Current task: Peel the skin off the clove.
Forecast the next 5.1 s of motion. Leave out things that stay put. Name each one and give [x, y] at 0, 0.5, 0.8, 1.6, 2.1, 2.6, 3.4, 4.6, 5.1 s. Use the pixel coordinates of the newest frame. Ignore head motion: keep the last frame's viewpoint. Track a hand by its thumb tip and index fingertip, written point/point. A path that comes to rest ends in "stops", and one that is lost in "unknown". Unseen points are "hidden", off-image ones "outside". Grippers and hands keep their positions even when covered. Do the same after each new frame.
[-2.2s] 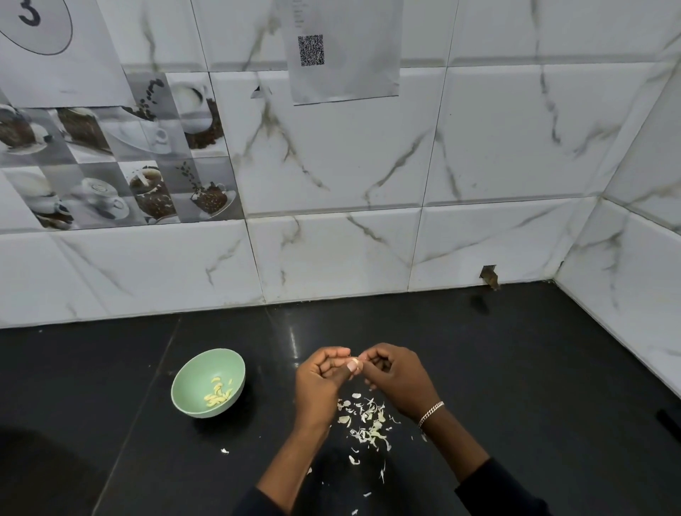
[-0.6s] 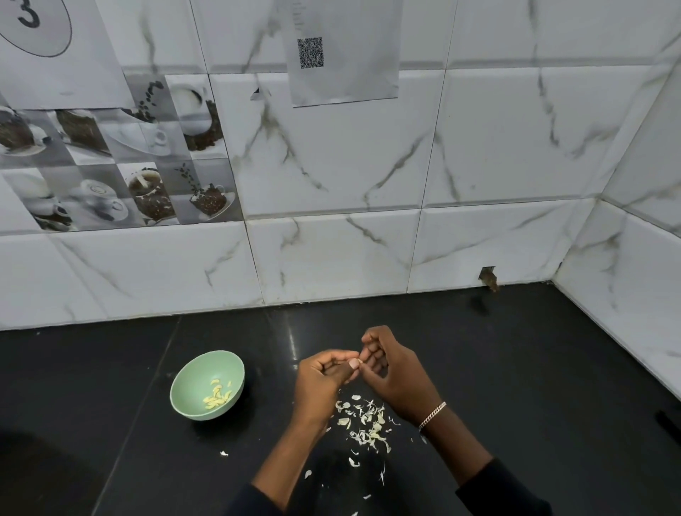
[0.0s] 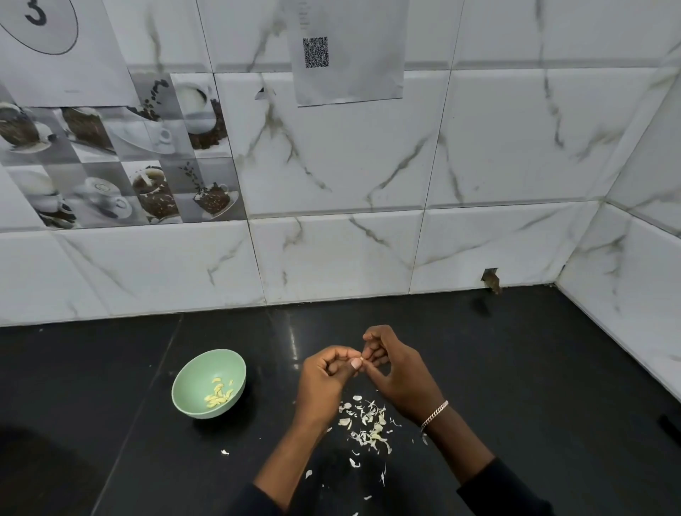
left hand: [359, 362]/[361, 356] [357, 362]/[359, 361] [360, 362]/[360, 355] [362, 361]/[363, 356] [363, 361]/[364, 354] [366, 357]/[359, 347] [360, 354]/[361, 348] [345, 361]/[350, 361] [342, 396]/[345, 392]
right hand: [360, 365]/[364, 340] [363, 364]/[371, 342] [363, 362]/[367, 340] [365, 361]/[376, 341] [367, 357]/[382, 335] [369, 356]/[388, 337] [367, 351]/[391, 342] [379, 385]/[370, 384] [380, 397]/[370, 393]

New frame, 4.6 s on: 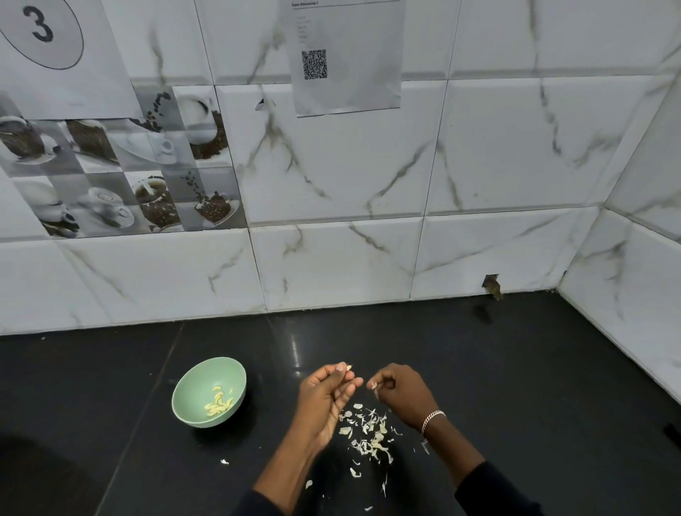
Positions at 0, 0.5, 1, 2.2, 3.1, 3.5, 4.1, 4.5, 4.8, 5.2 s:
small garlic clove: [349, 368] hidden hidden [216, 383] hidden hidden hidden hidden hidden hidden
small garlic clove: hidden hidden hidden hidden [443, 441] [442, 436] [429, 412] [389, 400] [376, 399] [372, 398]
left hand: [344, 369]/[350, 369] [342, 404]/[345, 400] [346, 411]/[347, 407] [187, 440]/[192, 434] [368, 411]/[370, 409] [381, 409]/[384, 407] [378, 412]/[379, 412] [393, 411]/[391, 404] [373, 406]/[375, 398] [369, 405]/[372, 396]
right hand: [379, 394]/[370, 393] [381, 405]/[370, 402] [376, 400]/[367, 396] [225, 376]/[214, 381] [442, 420]/[434, 419] [445, 429]/[435, 429] [432, 415]/[433, 418] [390, 401]/[390, 401] [380, 400]/[379, 404] [378, 398]/[377, 406]

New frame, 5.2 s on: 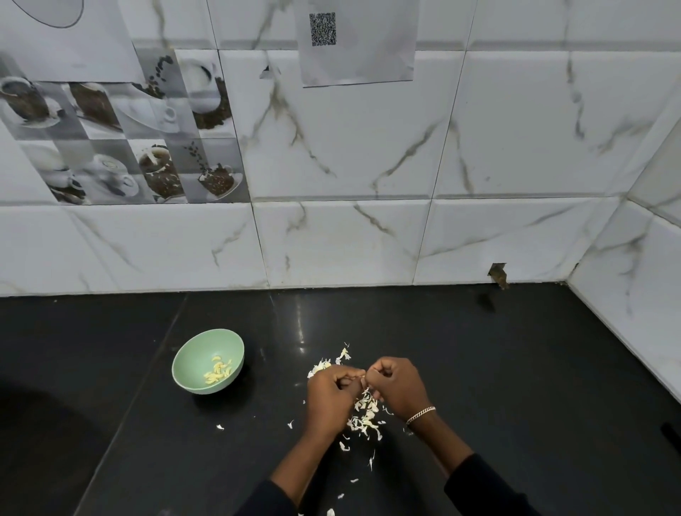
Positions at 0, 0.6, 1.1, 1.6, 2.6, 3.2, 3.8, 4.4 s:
small garlic clove: [364, 378] [360, 377] [360, 377] [357, 371] [358, 368] [352, 357] [342, 349] [347, 354]
left hand: [361, 384]/[364, 376] [358, 380]/[362, 372] [358, 381]/[361, 374] [355, 372]/[359, 366] [353, 376]/[357, 371] [347, 361]/[351, 355] [340, 358]/[345, 351] [347, 357]/[348, 356]
right hand: [369, 377]/[368, 385] [364, 378]/[364, 380] [362, 380]/[367, 386] [359, 370]/[361, 377] [360, 365]/[369, 353] [359, 360]/[362, 352] [355, 358]/[361, 359] [352, 354]/[353, 357]

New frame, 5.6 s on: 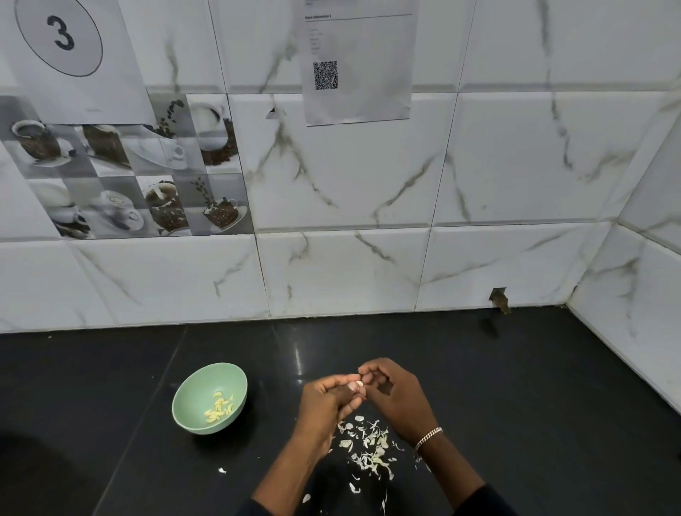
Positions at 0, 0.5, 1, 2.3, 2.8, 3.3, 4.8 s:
right hand: [362, 388]/[360, 375] [357, 386]/[365, 364] [356, 384]/[372, 361] [361, 384]/[374, 366] [362, 385]/[376, 363] [365, 387]/[380, 363] [375, 392]/[367, 380]

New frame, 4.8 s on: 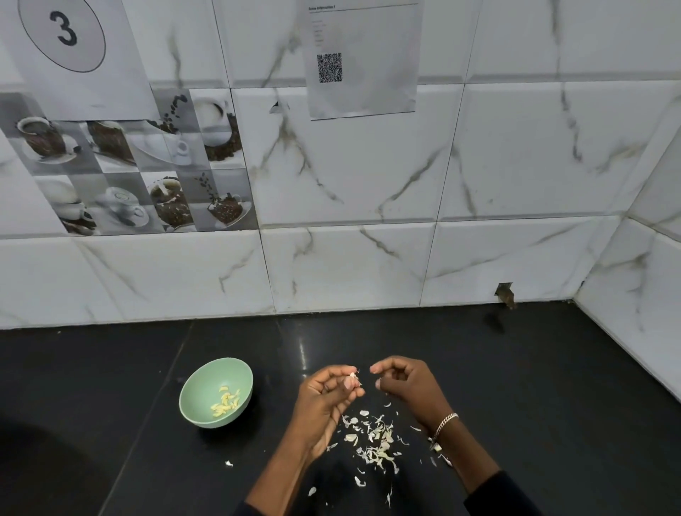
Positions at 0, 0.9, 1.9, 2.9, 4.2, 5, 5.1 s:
small garlic clove: [353, 378] [369, 381] [370, 376] [363, 382] [367, 386] [372, 380] [369, 380]
left hand: [355, 386]/[355, 374] [367, 385]/[363, 374] [368, 386]/[371, 376] [359, 383]/[366, 375] [364, 390]/[370, 385] [366, 385]/[371, 369] [365, 382]/[372, 374]
right hand: [380, 387]/[373, 375] [367, 384]/[372, 361] [374, 377]/[391, 358] [369, 385]/[367, 384] [370, 388]/[383, 403] [380, 381]/[374, 392] [379, 379]/[374, 391]

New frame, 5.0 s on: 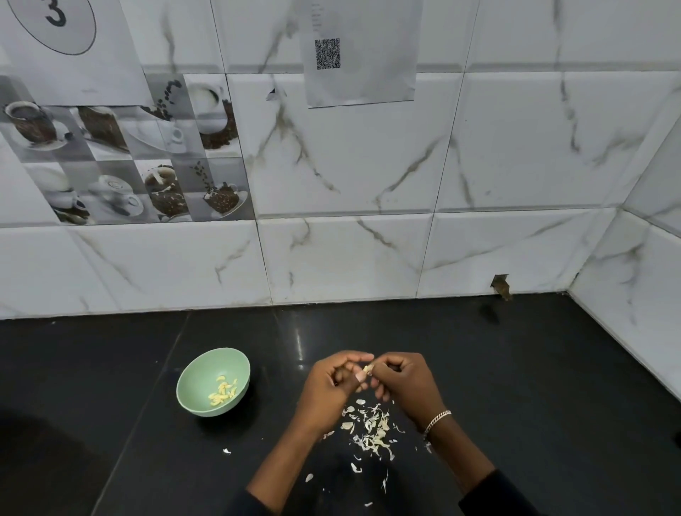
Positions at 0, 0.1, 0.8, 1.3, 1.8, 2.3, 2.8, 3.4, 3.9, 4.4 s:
small garlic clove: [368, 369] [366, 369] [364, 368] [367, 352] [330, 452] [330, 452] [305, 414] [276, 370] [224, 370] hidden
left hand: [362, 373]/[368, 358] [362, 371]/[369, 363] [360, 371]/[363, 367] [363, 359]/[361, 355] [340, 383]/[342, 384] [314, 408]/[317, 409] [302, 417]/[306, 418] [265, 392]/[273, 395] [208, 406]/[217, 411] [241, 393]/[247, 394]
right hand: [377, 370]/[371, 381] [376, 368]/[370, 379] [372, 362]/[368, 374] [375, 351]/[368, 360] [386, 397]/[392, 393] [337, 448]/[343, 449] [330, 445]/[327, 441] [282, 372]/[278, 369] [230, 371]/[227, 375] [260, 352]/[254, 355]

